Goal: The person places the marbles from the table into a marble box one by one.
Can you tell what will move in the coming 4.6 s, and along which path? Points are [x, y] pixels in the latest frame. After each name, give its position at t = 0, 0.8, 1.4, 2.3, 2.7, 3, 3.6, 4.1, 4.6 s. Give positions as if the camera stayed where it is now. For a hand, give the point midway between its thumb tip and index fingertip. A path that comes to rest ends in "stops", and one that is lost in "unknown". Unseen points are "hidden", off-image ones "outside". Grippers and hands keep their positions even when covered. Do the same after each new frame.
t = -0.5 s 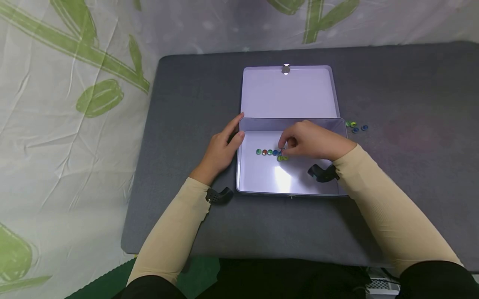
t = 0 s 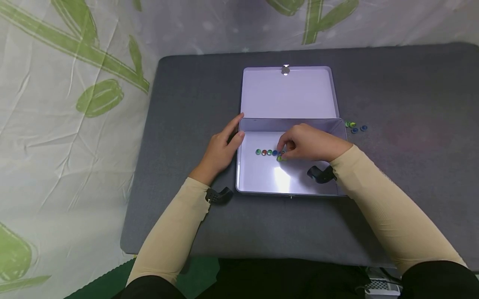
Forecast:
right hand: [277, 156] [278, 151] [283, 139] [357, 122] [357, 124] [360, 126] [359, 129] [356, 130] [353, 123]

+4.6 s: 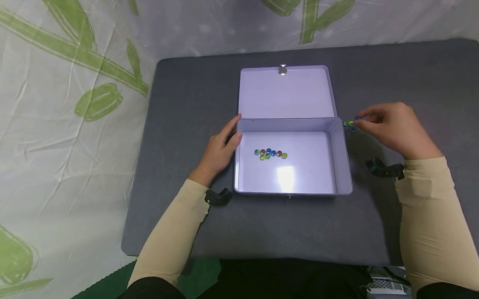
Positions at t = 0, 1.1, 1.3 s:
blue glass marble: [356, 119] [332, 114] [324, 114]
right hand: [351, 122] [328, 117] [321, 117]

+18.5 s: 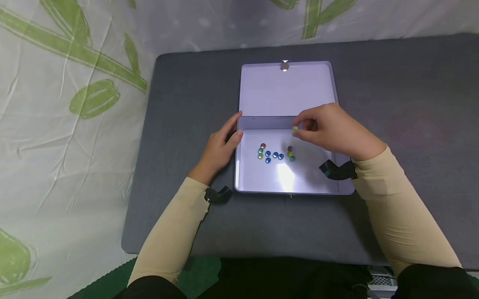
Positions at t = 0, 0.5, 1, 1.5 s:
yellow-green glass marble: [295, 129] [283, 143] [281, 147] [281, 147]
right hand: [290, 133] [278, 146] stops

